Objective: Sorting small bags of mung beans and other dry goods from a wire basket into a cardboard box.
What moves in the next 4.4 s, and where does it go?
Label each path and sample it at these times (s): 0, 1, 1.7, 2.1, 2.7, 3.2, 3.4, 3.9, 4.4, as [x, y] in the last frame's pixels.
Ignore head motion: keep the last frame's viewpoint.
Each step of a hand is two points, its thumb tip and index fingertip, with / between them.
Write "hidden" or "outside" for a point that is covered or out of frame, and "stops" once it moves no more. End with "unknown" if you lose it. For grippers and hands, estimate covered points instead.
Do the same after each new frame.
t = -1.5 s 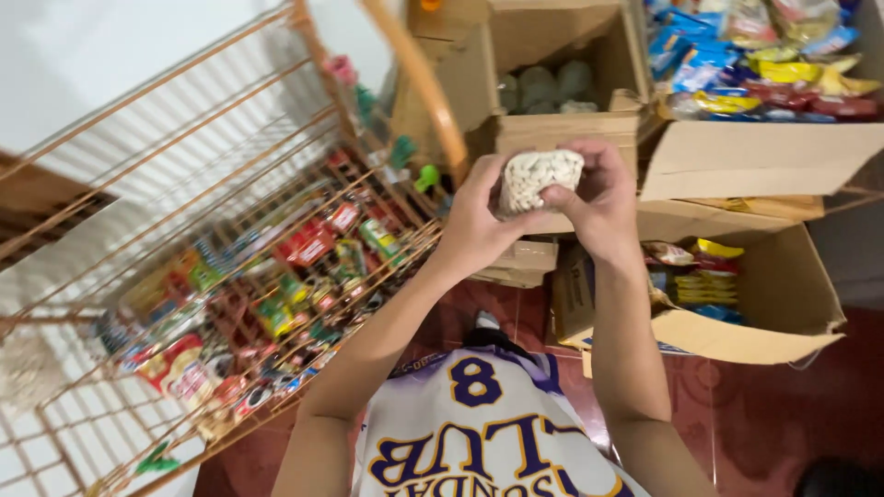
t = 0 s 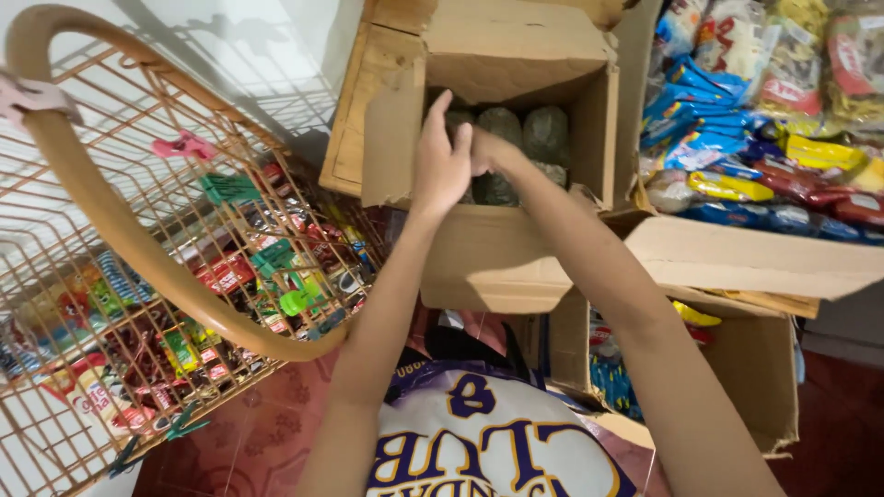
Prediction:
small clear bag of white beans: outside outside outside outside outside outside outside outside [98, 389]
left hand: [465, 124]/[445, 91] [472, 177]/[476, 166] [512, 150]/[524, 137] [461, 303]/[490, 284] [117, 286]/[106, 269] [59, 334]/outside [50, 341]/outside outside [176, 305]/[195, 278]
right hand: [457, 162]/[446, 146] [500, 174]/[498, 165] [505, 171]/[502, 165] [471, 290]/[470, 288] [197, 343]/[181, 332] [164, 364]/[161, 353] [164, 366]/[163, 354] [158, 348]/[162, 335] [192, 274]/[185, 276]

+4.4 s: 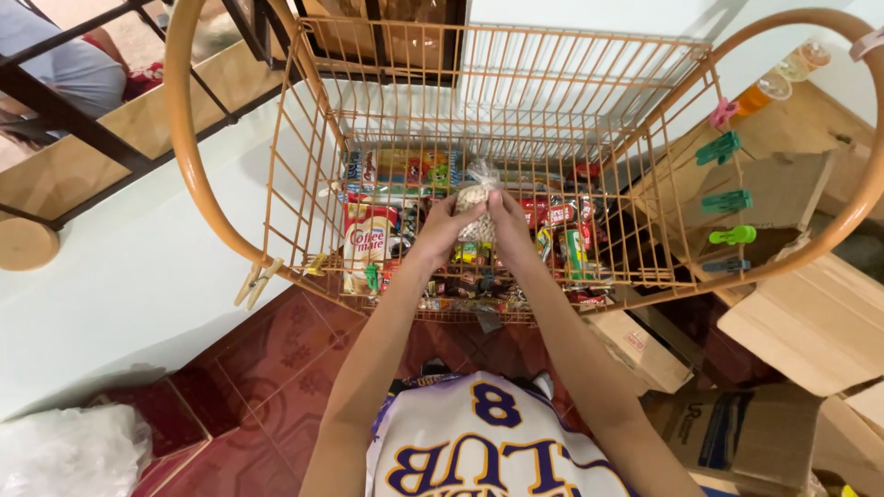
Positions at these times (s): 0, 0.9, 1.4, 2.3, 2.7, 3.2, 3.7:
small clear bag of white beans: [475, 211] [487, 229] [489, 231] [515, 225] [504, 214] [522, 221] [644, 240]
left hand: [480, 201]/[480, 195] [503, 243]/[493, 210] [488, 227]/[497, 191] [504, 202]/[499, 202] [495, 206]/[489, 200] [518, 208]/[508, 207] [617, 224]/[598, 217]
right hand: [492, 190]/[475, 190] [503, 186]/[496, 192] [505, 205]/[506, 206] [514, 238]/[527, 215] [500, 230]/[521, 205] [519, 242]/[534, 220] [628, 246]/[616, 237]

